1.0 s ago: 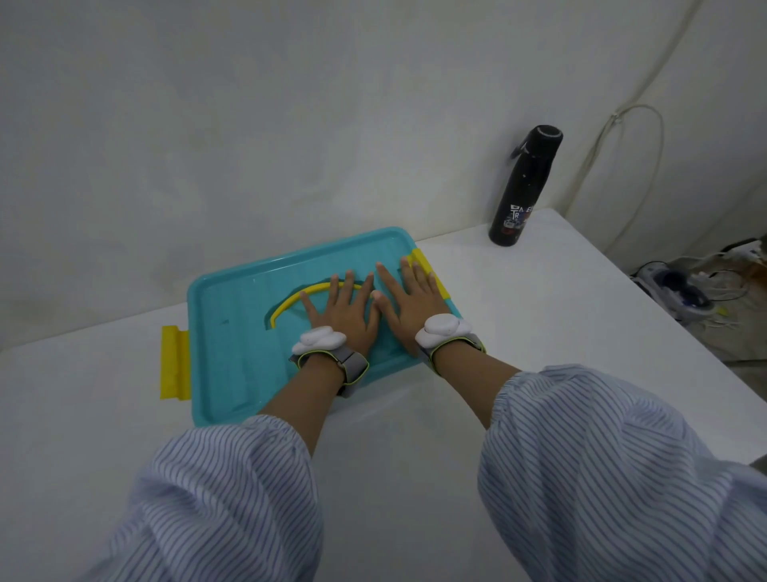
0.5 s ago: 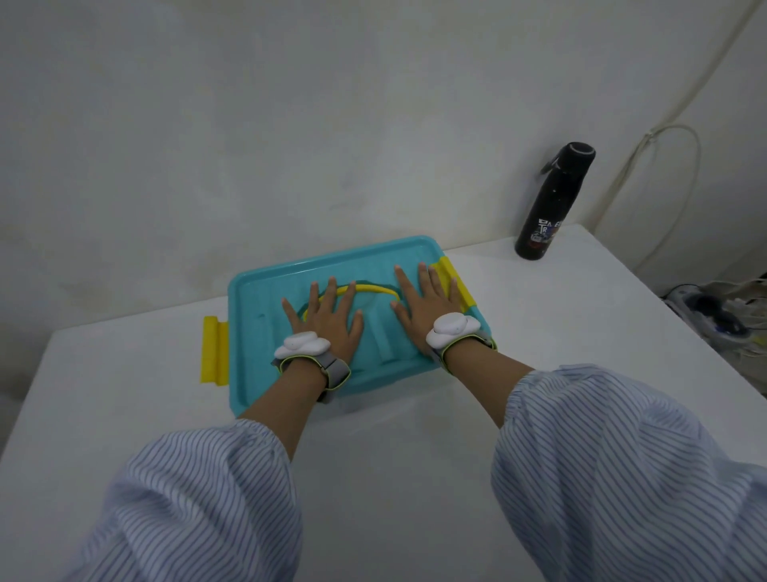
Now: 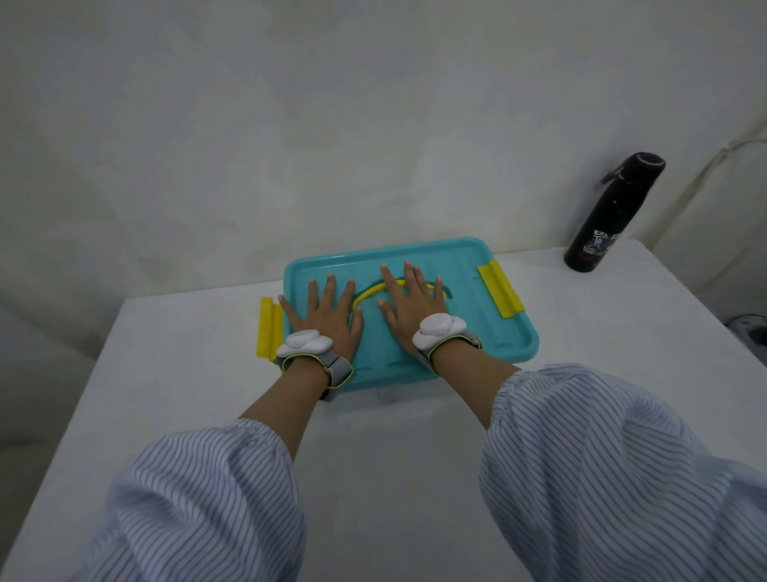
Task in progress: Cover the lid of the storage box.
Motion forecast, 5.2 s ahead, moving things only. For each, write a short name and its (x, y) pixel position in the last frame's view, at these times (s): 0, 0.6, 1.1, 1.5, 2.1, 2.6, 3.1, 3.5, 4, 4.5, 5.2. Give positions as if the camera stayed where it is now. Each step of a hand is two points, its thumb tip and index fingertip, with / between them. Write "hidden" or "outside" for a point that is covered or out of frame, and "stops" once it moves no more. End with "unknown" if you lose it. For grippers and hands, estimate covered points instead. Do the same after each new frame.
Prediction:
left hand: (358, 304)/(350, 275) (308, 313)/(297, 278) (307, 314)/(293, 281) (307, 314)/(287, 281) (311, 314)/(296, 282) (315, 320)/(295, 293) (325, 324)/(303, 288) (326, 326)/(309, 289) (336, 326)/(320, 290) (346, 324)/(331, 297) (403, 310)/(390, 294)
right hand: (382, 297)/(385, 262) (332, 310)/(333, 275) (329, 313)/(332, 277) (329, 314)/(331, 278) (329, 313)/(333, 278) (330, 313)/(334, 279) (338, 317)/(345, 285) (340, 316)/(346, 283) (348, 312)/(359, 282) (362, 309)/(370, 287) (416, 301)/(423, 286)

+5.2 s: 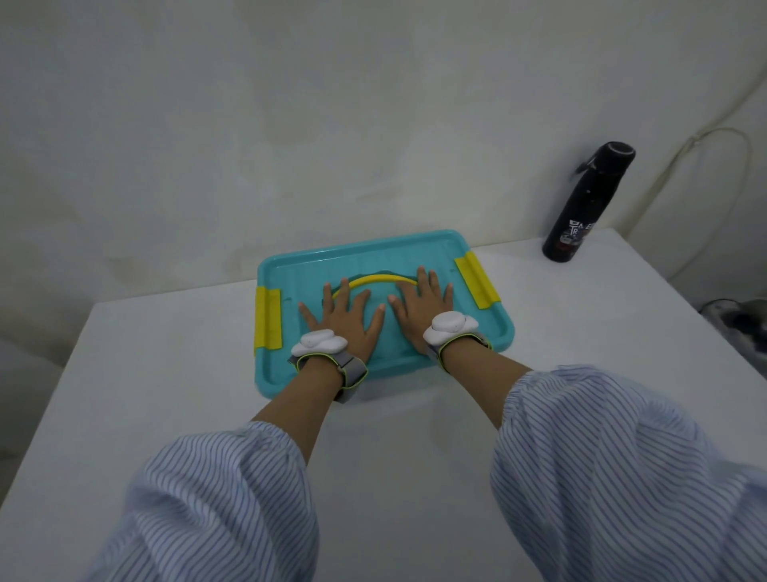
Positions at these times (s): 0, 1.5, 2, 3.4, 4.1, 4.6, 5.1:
storage box with teal lid and yellow handle and latches: (381, 310) (380, 308) (378, 310) (219, 293) (138, 304) (132, 314) (140, 313)
left hand: (379, 305)/(366, 289) (371, 300)/(344, 269) (364, 300)/(346, 270) (193, 283)/(188, 259) (112, 293)/(114, 269) (106, 305)/(108, 281) (114, 305)/(118, 286)
right hand: (393, 296)/(400, 280) (381, 300)/(404, 263) (377, 302)/(403, 263) (210, 284)/(254, 241) (130, 298)/(178, 256) (128, 307)/(172, 269) (139, 306)/(178, 272)

